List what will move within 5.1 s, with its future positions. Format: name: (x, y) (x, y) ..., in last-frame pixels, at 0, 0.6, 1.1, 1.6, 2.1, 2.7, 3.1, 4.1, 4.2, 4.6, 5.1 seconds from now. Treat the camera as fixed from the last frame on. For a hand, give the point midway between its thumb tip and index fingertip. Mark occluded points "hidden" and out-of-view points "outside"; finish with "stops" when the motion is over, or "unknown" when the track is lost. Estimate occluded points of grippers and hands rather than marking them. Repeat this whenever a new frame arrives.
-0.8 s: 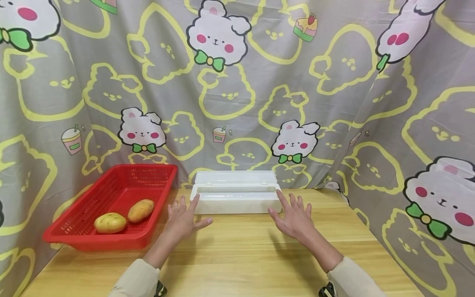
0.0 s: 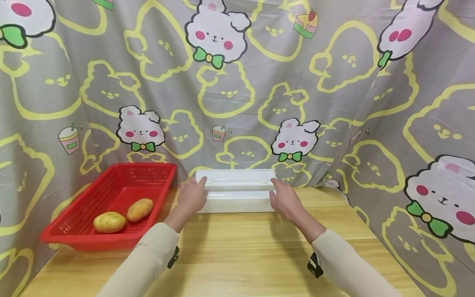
right hand: (273, 187) (273, 192) (272, 200) (274, 200) (273, 200) (271, 195) (269, 189) (269, 190) (269, 190) stops

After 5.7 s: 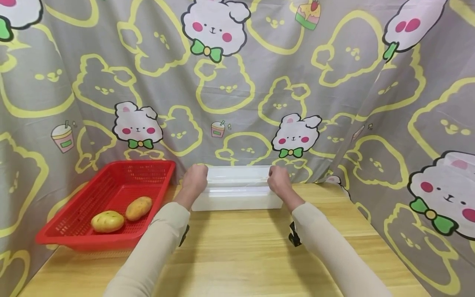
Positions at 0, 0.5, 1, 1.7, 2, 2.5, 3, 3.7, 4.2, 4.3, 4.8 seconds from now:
clear plastic wrap: (237, 185) (237, 183) (238, 180) (238, 177) (238, 176) (238, 173) (239, 171) (239, 168) (238, 165) stops
left hand: (201, 178) (202, 173) (202, 169) (199, 163) (199, 159) (198, 153) (196, 147) (195, 140) (191, 136) (190, 135) (189, 128)
right hand: (273, 179) (275, 176) (277, 172) (279, 165) (279, 161) (278, 154) (282, 152) (281, 143) (281, 136) (281, 135) (282, 132)

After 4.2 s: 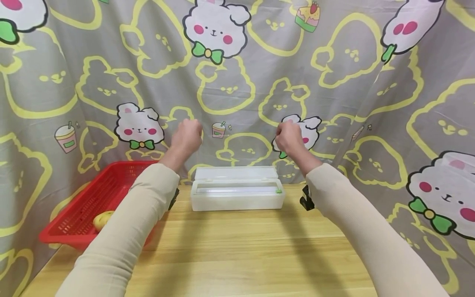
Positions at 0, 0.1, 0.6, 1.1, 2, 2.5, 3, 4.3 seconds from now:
clear plastic wrap: (238, 165) (238, 165) (238, 163) (239, 159) (239, 155) (239, 155) (242, 162) (242, 226)
left hand: (193, 136) (191, 135) (190, 129) (189, 122) (186, 109) (186, 109) (190, 143) (190, 272)
right hand: (281, 137) (281, 136) (282, 132) (285, 127) (292, 117) (290, 112) (297, 148) (294, 267)

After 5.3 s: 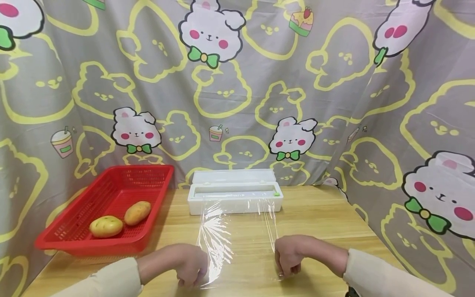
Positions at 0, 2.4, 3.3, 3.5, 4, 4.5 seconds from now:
right hand: (289, 280) (288, 279) (282, 283) (280, 281) (271, 270) unknown

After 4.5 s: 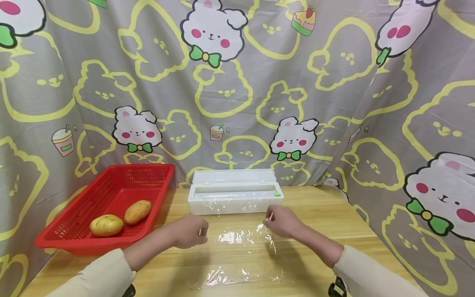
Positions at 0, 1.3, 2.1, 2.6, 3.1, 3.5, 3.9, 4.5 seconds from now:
yellow potato with dark spots: (106, 226) (106, 226) (106, 226) (106, 226) (109, 227) (110, 227) (112, 200) (218, 200)
left hand: (203, 245) (197, 216) unknown

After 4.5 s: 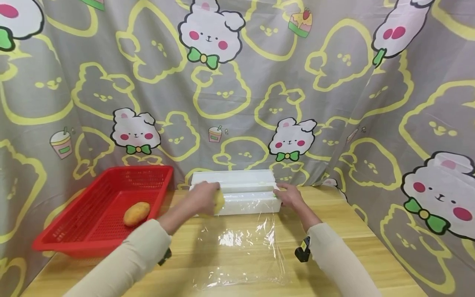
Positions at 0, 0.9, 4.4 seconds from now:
yellow potato with dark spots: (216, 200) (242, 236) (243, 240)
left hand: (212, 204) (239, 235) unknown

